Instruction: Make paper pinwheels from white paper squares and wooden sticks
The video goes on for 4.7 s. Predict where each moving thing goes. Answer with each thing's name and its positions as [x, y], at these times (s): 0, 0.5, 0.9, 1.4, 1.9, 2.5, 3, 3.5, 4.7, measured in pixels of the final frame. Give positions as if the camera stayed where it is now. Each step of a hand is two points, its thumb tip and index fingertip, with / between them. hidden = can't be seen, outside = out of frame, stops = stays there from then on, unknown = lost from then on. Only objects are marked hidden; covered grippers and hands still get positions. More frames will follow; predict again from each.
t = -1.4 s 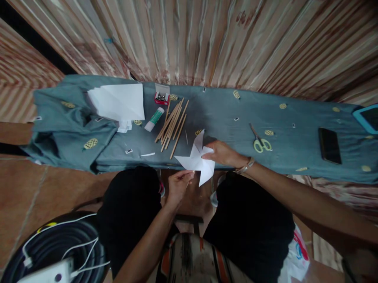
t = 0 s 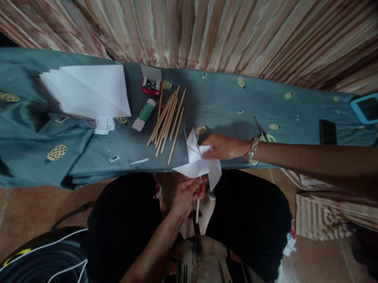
white paper pinwheel on a wooden stick: [200, 159] [200, 158] [200, 159] [200, 160] [201, 160] [199, 160] [200, 159] [210, 155] [225, 93]
left hand: [206, 180]/[206, 182] [203, 177]/[206, 181] [204, 177]/[207, 182] [204, 177]/[207, 182] [205, 178]/[205, 185] [203, 177]/[204, 189] [204, 178]/[206, 182] [212, 178]/[210, 186] [227, 116]/[226, 118]
right hand: [204, 157]/[208, 160] [204, 157]/[206, 160] [204, 157]/[208, 161] [204, 157]/[207, 160] [204, 157]/[206, 159] [204, 158]/[210, 161] [203, 158]/[208, 161] [216, 142]/[217, 142] [222, 140]/[216, 143]

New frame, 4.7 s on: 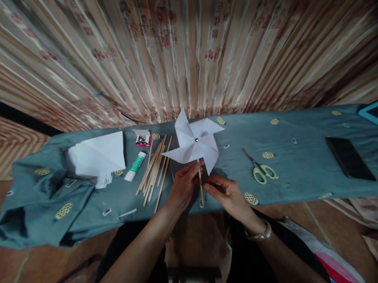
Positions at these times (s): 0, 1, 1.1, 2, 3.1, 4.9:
white paper pinwheel on a wooden stick: [197, 142] [205, 134] [211, 137] [217, 138] [219, 140] [211, 138]
left hand: [203, 162]/[204, 163] [210, 173]/[205, 168] [211, 175]/[207, 171] [215, 176]/[211, 171] [218, 178]/[212, 174] [212, 176]/[209, 174]
right hand: [203, 185]/[202, 187] [221, 165]/[218, 169] [236, 154]/[231, 156] [227, 158]/[224, 160] [240, 154]/[240, 152] unknown

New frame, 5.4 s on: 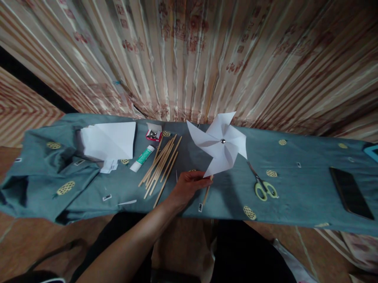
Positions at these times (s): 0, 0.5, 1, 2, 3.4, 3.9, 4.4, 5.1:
white paper pinwheel on a wooden stick: [222, 143] [224, 144] [224, 145] [217, 141] [223, 146] [217, 142] stops

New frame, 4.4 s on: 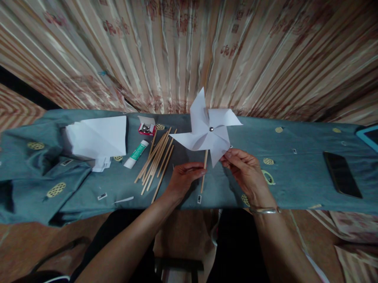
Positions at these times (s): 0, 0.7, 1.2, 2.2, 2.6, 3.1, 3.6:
white paper pinwheel on a wooden stick: [211, 131] [213, 132] [225, 137] [217, 135] [216, 134] [217, 136] [213, 127]
left hand: [210, 171]/[205, 167] [211, 172]/[208, 168] [213, 177]/[210, 174] [210, 174]/[206, 169] [211, 173]/[206, 168] [213, 174]/[210, 169] [209, 168]/[205, 165]
right hand: [225, 155]/[225, 153] [214, 160]/[213, 163] [253, 142]/[257, 137] [232, 151]/[232, 155] [222, 156]/[226, 164] [214, 161]/[214, 165] [201, 172]/[204, 174]

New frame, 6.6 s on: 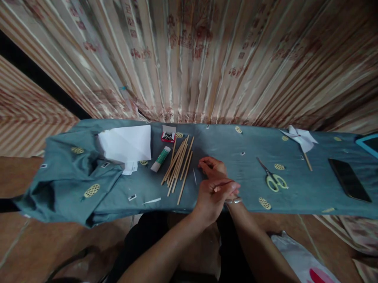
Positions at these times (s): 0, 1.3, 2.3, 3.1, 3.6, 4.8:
white paper square: [131, 144] [131, 144] [132, 147] [131, 145] [161, 133] [224, 180]
left hand: [237, 184]/[243, 188] [205, 178]/[207, 175] [229, 193]/[222, 201] [229, 196]/[231, 191] [221, 186]/[221, 181] [222, 192]/[223, 176]
right hand: [200, 162]/[198, 163] [125, 176]/[134, 179] [141, 163]/[146, 168] [144, 156]/[147, 158] [182, 139]/[187, 142] [235, 186]/[232, 183]

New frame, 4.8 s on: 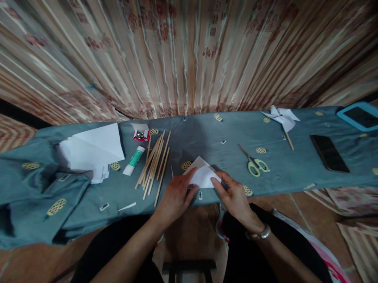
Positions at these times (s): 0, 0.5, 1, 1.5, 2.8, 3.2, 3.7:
white paper square: [201, 175] [201, 172] [198, 173] [198, 173] [201, 173] [201, 173] [227, 158]
left hand: [198, 188]/[198, 171] [197, 191]/[203, 177] [207, 203]/[207, 182] [207, 203]/[207, 182] [178, 215]/[182, 192] [178, 215]/[178, 194] [197, 208]/[201, 189]
right hand: [212, 179]/[210, 176] [209, 169]/[209, 170] [209, 168]/[210, 169] [210, 167]/[211, 169] [235, 183]/[235, 168] [214, 183]/[218, 173] [241, 174]/[241, 173]

